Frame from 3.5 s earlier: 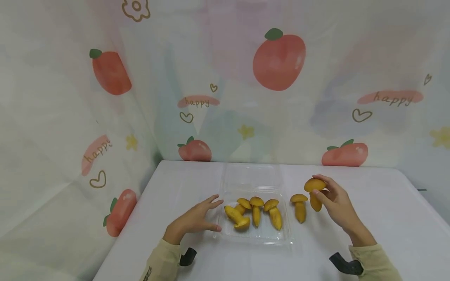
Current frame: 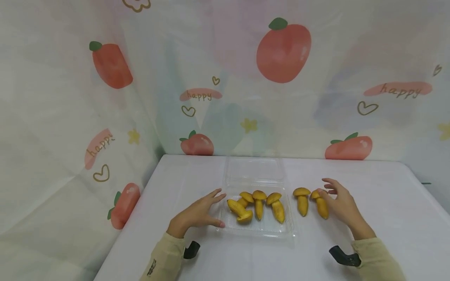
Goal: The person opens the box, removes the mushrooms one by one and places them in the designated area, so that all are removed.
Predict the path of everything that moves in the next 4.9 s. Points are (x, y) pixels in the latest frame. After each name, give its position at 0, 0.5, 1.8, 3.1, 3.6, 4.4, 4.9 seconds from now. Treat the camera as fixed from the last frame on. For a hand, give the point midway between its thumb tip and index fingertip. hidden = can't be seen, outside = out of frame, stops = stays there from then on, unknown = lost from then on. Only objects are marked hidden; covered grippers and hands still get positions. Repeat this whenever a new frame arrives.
yellow mushroom: (276, 207) (276, 207) (276, 207) (278, 217) (280, 203) (292, 193) (299, 192)
right hand: (327, 184) (308, 186) (283, 200) (281, 207) (286, 193) (297, 183) (301, 186)

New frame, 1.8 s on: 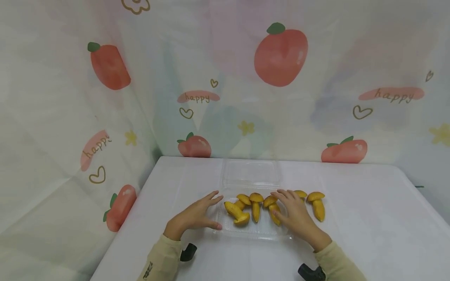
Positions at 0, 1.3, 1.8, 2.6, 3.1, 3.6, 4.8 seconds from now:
yellow mushroom: (273, 209) (275, 219) (277, 206) (289, 195) (296, 194) (314, 191) (337, 200)
right hand: (280, 202) (278, 210) (283, 196) (294, 186) (298, 188) (315, 185) (338, 193)

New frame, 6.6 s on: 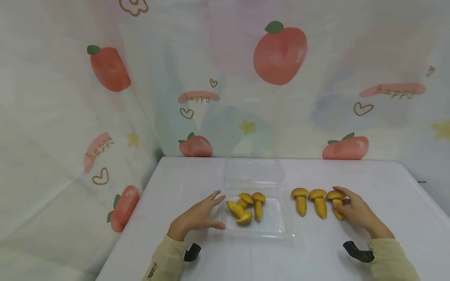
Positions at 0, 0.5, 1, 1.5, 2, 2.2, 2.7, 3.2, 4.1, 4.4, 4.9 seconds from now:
right hand: (340, 196) (339, 195) (340, 184) (326, 182) (304, 189) (297, 191) (280, 198) (262, 204) (261, 206) (260, 207) (263, 201)

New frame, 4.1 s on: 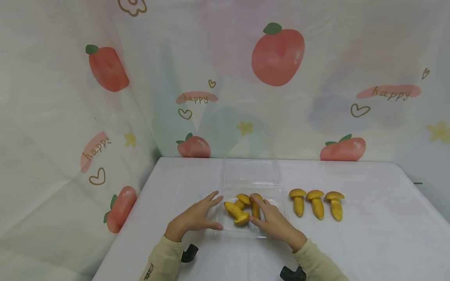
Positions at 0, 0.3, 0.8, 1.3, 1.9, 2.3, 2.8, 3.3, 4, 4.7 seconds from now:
yellow mushroom: (256, 205) (256, 205) (258, 200) (261, 196) (268, 195) (275, 194) (284, 192) (300, 188) (323, 183) (332, 186)
right hand: (258, 207) (258, 208) (260, 202) (265, 196) (275, 194) (280, 195) (290, 191) (303, 186) (325, 182) (334, 184)

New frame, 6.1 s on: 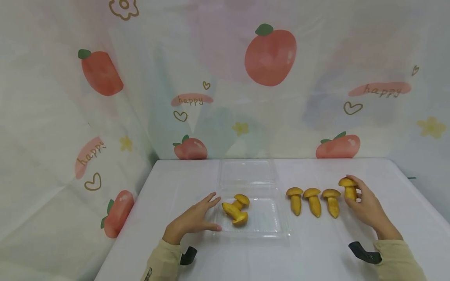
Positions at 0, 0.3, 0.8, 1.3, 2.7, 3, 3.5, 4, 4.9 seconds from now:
yellow mushroom: (349, 190) (352, 192) (348, 199) stops
right hand: (353, 186) (358, 188) (355, 195) (355, 195) (344, 181) (329, 184) (315, 187) (300, 191) (263, 204)

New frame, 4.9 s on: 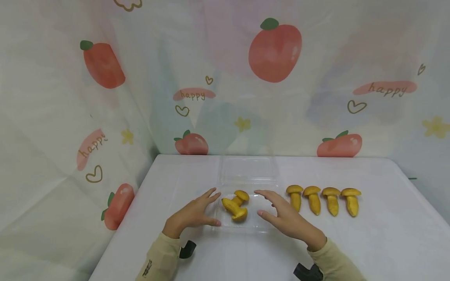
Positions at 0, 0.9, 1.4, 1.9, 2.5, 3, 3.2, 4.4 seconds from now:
yellow mushroom: (235, 210) (234, 208) (236, 207) (237, 207) (258, 190) (274, 187) (275, 190) (300, 190)
right hand: (263, 200) (243, 214) (244, 214) (246, 214) (264, 195) (281, 183) (281, 184) (304, 181)

